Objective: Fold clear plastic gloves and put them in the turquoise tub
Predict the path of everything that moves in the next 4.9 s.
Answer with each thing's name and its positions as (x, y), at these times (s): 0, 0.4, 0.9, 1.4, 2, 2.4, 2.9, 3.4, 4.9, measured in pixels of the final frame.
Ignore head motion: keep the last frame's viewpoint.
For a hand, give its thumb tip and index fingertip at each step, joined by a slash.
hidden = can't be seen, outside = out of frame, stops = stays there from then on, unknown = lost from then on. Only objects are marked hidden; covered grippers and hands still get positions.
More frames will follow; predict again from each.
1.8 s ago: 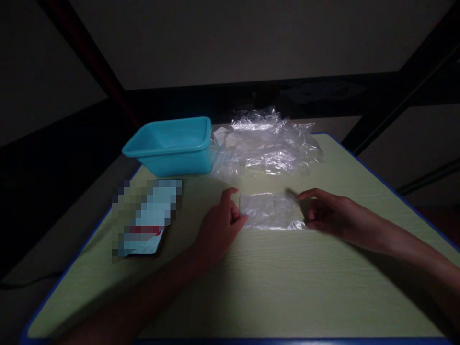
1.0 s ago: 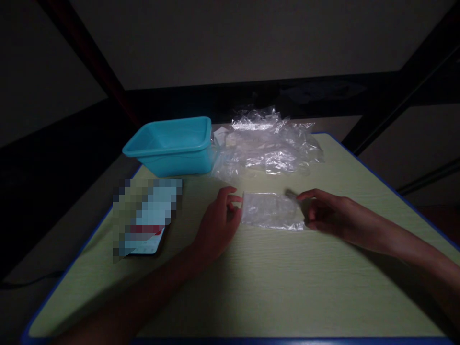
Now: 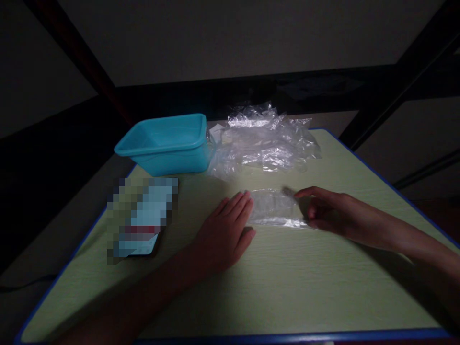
left hand: (251, 230)/(255, 203) (251, 230)/(255, 204) (253, 230)/(255, 204) (251, 231)/(255, 204) (252, 231)/(255, 204) (254, 232)/(255, 204) (253, 231)/(254, 204) (245, 225)/(237, 197) (257, 223)/(252, 194)
right hand: (307, 221)/(293, 202) (313, 219)/(297, 206) (275, 280)/(255, 216) (298, 285)/(288, 225) (268, 250)/(259, 198) (247, 238)/(248, 196) (268, 231)/(267, 193) (269, 229)/(269, 193) (272, 229)/(272, 189)

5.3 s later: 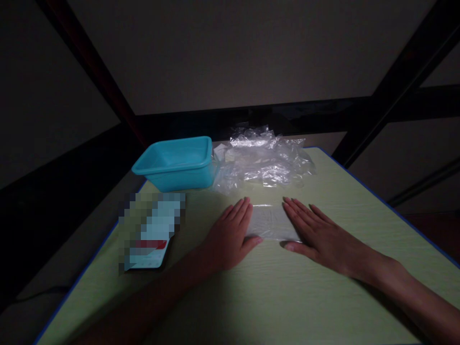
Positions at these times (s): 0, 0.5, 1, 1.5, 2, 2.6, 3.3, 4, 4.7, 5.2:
folded clear plastic glove: (271, 221) (268, 221) (268, 220) (267, 220) (267, 220) (270, 219) (270, 219) (269, 218) (269, 221) (265, 249)
left hand: (260, 238)/(253, 207) (235, 204)/(241, 205) (239, 222)/(251, 204) (235, 218)/(246, 205) (232, 218)/(245, 211) (245, 234)/(262, 235) (246, 233)/(262, 237) (259, 238)/(261, 245) (259, 238)/(263, 241) (233, 192)/(257, 213)
right hand: (285, 247)/(282, 203) (275, 242)/(267, 234) (275, 264)/(265, 250) (281, 249)/(273, 241) (279, 243)/(276, 242) (276, 253)/(272, 254) (274, 252)/(271, 252) (279, 244)/(275, 248) (277, 244)/(265, 239) (277, 217)/(283, 238)

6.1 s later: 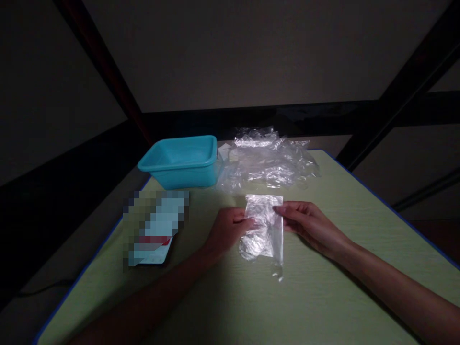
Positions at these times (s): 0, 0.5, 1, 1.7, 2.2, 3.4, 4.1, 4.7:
folded clear plastic glove: (264, 229) (260, 223) (261, 220) (262, 229) (264, 225) (263, 216) (262, 216) (260, 219)
left hand: (259, 222)/(255, 226) (254, 216)/(253, 219) (253, 219)/(249, 228) (250, 214)/(254, 215) (250, 213)/(255, 205) (255, 218)/(253, 225) (255, 219)/(257, 218) (255, 209)/(251, 218)
right hand: (274, 211)/(273, 213) (273, 221)/(271, 216) (274, 217)/(269, 212) (278, 216)/(275, 218) (274, 215)/(278, 211) (277, 210)/(272, 189) (272, 223)/(264, 204) (270, 227)/(260, 209)

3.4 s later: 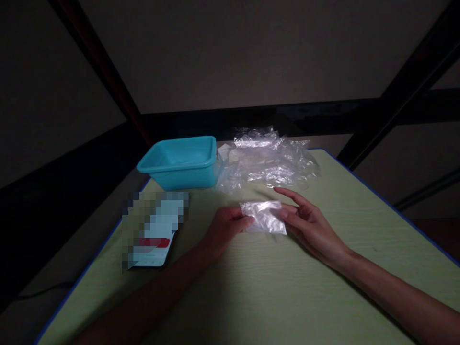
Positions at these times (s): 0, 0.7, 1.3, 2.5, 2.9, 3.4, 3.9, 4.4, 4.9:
left hand: (255, 220)/(253, 226) (255, 221)/(257, 220) (255, 210)/(251, 220) (241, 198)/(240, 202) (257, 219)/(263, 214) (260, 228)/(264, 214) (260, 228)/(259, 203) (262, 229)/(258, 198) (260, 231)/(256, 197)
right hand: (277, 211)/(272, 190) (272, 225)/(264, 205) (270, 229)/(260, 211) (274, 226)/(266, 206) (273, 227)/(264, 208) (272, 229)/(262, 214) (273, 227)/(263, 202) (274, 227)/(266, 195) (272, 230)/(261, 211)

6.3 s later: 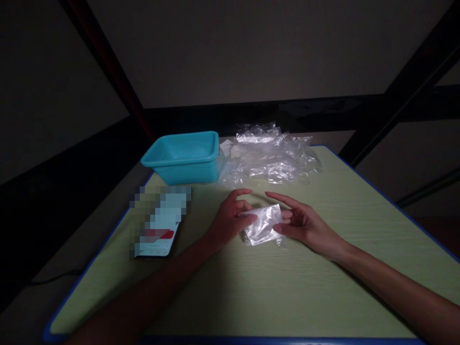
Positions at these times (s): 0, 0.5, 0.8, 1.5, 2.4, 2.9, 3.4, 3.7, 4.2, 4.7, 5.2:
folded clear plastic glove: (263, 224) (267, 241) (267, 246) (270, 237) (270, 235) (272, 223) (273, 220) (274, 220) (276, 216) (277, 216) (273, 222)
left hand: (259, 219)/(252, 194) (265, 220)/(259, 220) (265, 219)/(256, 228) (261, 212)/(253, 222) (262, 212)/(252, 222) (266, 222)/(260, 228) (264, 222)/(260, 226) (265, 222)/(261, 226) (267, 227)/(261, 233) (267, 228)/(258, 235) (264, 224)/(262, 201)
right hand: (272, 228)/(262, 195) (274, 227)/(267, 202) (272, 229)/(265, 206) (276, 220)/(272, 203) (276, 218)/(272, 201) (281, 208)/(279, 194) (282, 206)/(281, 192) (281, 206)/(282, 191) (284, 203)/(286, 189) (285, 202)/(286, 189) (281, 208)/(279, 193)

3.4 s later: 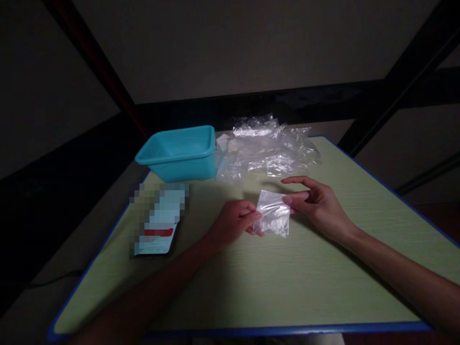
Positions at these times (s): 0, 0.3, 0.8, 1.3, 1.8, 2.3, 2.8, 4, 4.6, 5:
folded clear plastic glove: (273, 214) (274, 213) (276, 209) (276, 209) (273, 215) (273, 220) (272, 216) (266, 203) stops
left hand: (263, 216)/(260, 220) (265, 215)/(261, 219) (267, 220)/(262, 227) (267, 222)/(259, 229) (264, 218)/(261, 195) (262, 223)/(273, 204) (262, 223)/(265, 196) (259, 211)/(257, 185) stops
right hand: (281, 198)/(280, 185) (281, 199)/(281, 184) (284, 195)/(285, 182) (285, 195)/(285, 181) (280, 200)/(278, 186) (278, 206)/(274, 189) (284, 198)/(279, 181) (272, 211)/(265, 185) (274, 212)/(264, 183) (273, 211)/(266, 179)

